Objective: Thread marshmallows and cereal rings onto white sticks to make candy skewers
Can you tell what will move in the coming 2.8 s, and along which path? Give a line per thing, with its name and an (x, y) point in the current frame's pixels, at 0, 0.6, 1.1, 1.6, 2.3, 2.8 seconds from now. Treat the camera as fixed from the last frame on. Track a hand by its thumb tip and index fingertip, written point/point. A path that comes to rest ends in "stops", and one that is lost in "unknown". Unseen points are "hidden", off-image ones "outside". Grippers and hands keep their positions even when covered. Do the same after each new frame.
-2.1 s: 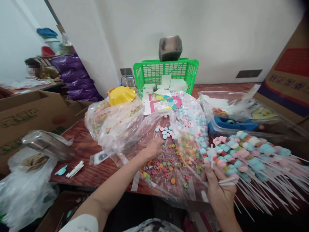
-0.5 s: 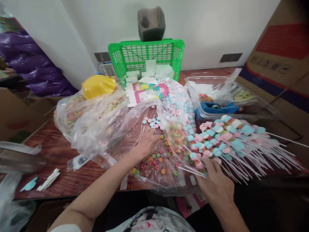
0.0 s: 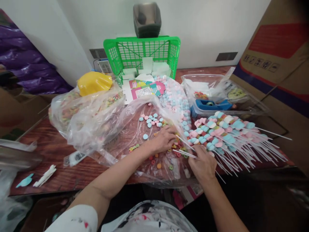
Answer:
bunch of white sticks: (187, 151) (193, 153) (190, 159) (184, 155) (179, 166) (190, 163)
left hand: (176, 140)/(180, 142) (190, 155)/(189, 143) (175, 147)/(175, 141) (186, 153)/(188, 149) (185, 153)/(189, 150) (176, 147)/(175, 145)
right hand: (191, 149)/(191, 149) (197, 147)/(196, 150) (195, 150)/(196, 148) (193, 153)/(191, 142) (194, 164)/(188, 163) (207, 168)/(196, 162)

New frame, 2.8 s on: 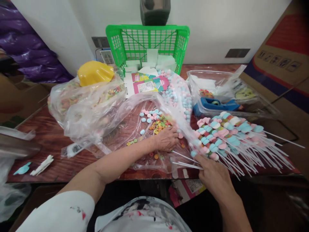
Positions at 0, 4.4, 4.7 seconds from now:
bunch of white sticks: (188, 163) hidden (178, 150)
blue marshmallow: (142, 132) (134, 128) (138, 125)
left hand: (176, 145)/(175, 143) (133, 131)/(134, 129) (137, 125)/(141, 126)

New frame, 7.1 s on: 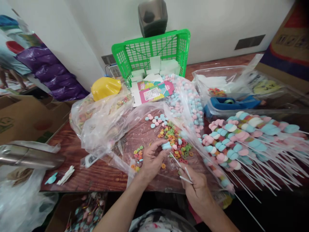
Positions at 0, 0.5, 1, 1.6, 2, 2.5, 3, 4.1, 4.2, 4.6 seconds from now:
bunch of white sticks: (186, 177) (180, 178) (202, 166) (201, 162) (198, 166) (189, 175) (184, 175) (185, 178) (184, 174) (211, 166)
marshmallow and cereal skewer: (175, 159) (173, 159) (192, 150) (193, 148) (188, 149) (178, 156) (178, 155) (183, 164) (184, 161) (203, 153)
blue marshmallow: (167, 146) (167, 152) (191, 146) (192, 146) (188, 149) (178, 155) (178, 155) (185, 165) (186, 163) (205, 155)
left hand: (169, 150)/(168, 142) (168, 156)/(167, 147) (180, 153)/(181, 142) (173, 154)/(179, 153) (174, 150)/(177, 149) (167, 147)/(163, 142) (168, 147)/(163, 141) (183, 162)/(177, 147) (183, 159)/(177, 143) (178, 150)/(179, 151)
right hand: (182, 173)/(173, 167) (189, 178)/(178, 176) (197, 165)/(191, 169) (207, 168)/(197, 166) (205, 171)/(196, 168) (196, 176)/(184, 171) (197, 177)/(186, 173) (191, 176)/(181, 174) (194, 174)/(184, 171) (209, 163)/(203, 165)

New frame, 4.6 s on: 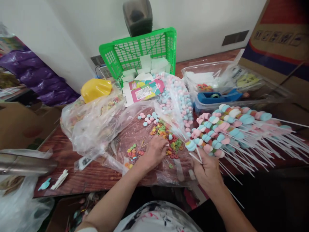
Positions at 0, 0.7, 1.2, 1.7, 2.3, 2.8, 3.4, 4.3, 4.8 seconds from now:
bunch of white sticks: (197, 157) (180, 163) (179, 161) (188, 158) (179, 164) (172, 169) (175, 167) (178, 161) (174, 166)
marshmallow and cereal skewer: (190, 146) (177, 151) (178, 149) (182, 146) (174, 151) (172, 154) (173, 153) (175, 147) (172, 151)
blue marshmallow: (192, 147) (179, 153) (180, 151) (186, 149) (178, 155) (175, 158) (177, 156) (180, 151) (178, 155)
pink marshmallow: hidden (165, 137) (174, 137) (172, 136) (166, 142) (165, 144) (166, 144) (173, 145) (170, 149)
blue marshmallow: hidden hidden hidden hidden (162, 140) (163, 142) (164, 144) (170, 143) (167, 147)
left hand: (168, 145)/(170, 146) (167, 140)/(166, 135) (173, 140)/(175, 134) (169, 139)/(174, 139) (165, 146)/(161, 138) (165, 150)/(167, 144) (164, 146)/(165, 141) (154, 133)/(158, 133) (160, 144)/(160, 138)
right hand: (195, 154)/(190, 157) (188, 166)/(181, 165) (186, 161)/(177, 157) (192, 161)/(187, 163) (188, 168)/(179, 165) (186, 170)/(176, 164) (187, 169)/(177, 161) (189, 163)/(181, 160) (187, 167)/(180, 164)

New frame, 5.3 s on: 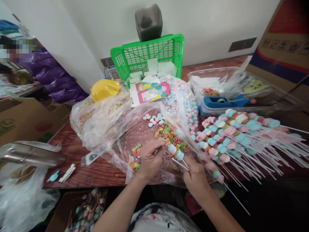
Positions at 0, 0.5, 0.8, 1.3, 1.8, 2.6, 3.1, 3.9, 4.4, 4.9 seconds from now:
bunch of white sticks: (182, 164) (181, 168) (180, 170) (178, 168) (179, 171) (181, 168) (178, 173) (179, 171) (177, 171) (175, 170)
pastel marshmallow: hidden hidden hidden hidden hidden hidden hidden (153, 129) (159, 140) (167, 144)
left hand: (166, 148)/(167, 145) (165, 144)/(163, 140) (163, 143)/(163, 138) (165, 143)/(162, 133) (168, 147)/(170, 147) (150, 121)/(151, 123) (149, 117)/(151, 117) (153, 129)/(155, 126) (159, 142)/(159, 136) (166, 148)/(171, 142)
right hand: (187, 167)/(179, 166) (186, 168)/(178, 169) (189, 170)/(179, 166) (189, 167)/(177, 159) (188, 167)/(176, 160) (191, 165)/(182, 157) (189, 167)/(179, 158) (188, 164)/(178, 159) (186, 167)/(177, 165) (184, 171)/(175, 169)

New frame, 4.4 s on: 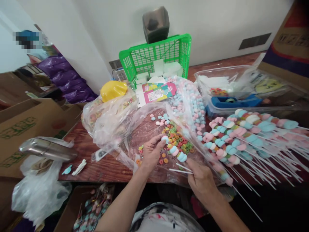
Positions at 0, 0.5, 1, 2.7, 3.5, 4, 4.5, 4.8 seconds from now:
bunch of white sticks: (182, 170) (181, 169) (183, 169) hidden (182, 163) (184, 163) (183, 171) (181, 173)
pastel marshmallow: (165, 139) (174, 142) (173, 142) hidden hidden hidden hidden hidden
blue marshmallow: hidden hidden hidden hidden hidden (154, 136) (162, 147) (162, 146)
left hand: (165, 141)/(165, 135) (172, 147)/(177, 141) (171, 143)/(174, 139) (155, 124)/(157, 127) (150, 133)/(156, 128) (159, 139)/(159, 132) (164, 148)/(166, 143) (165, 149)/(164, 141)

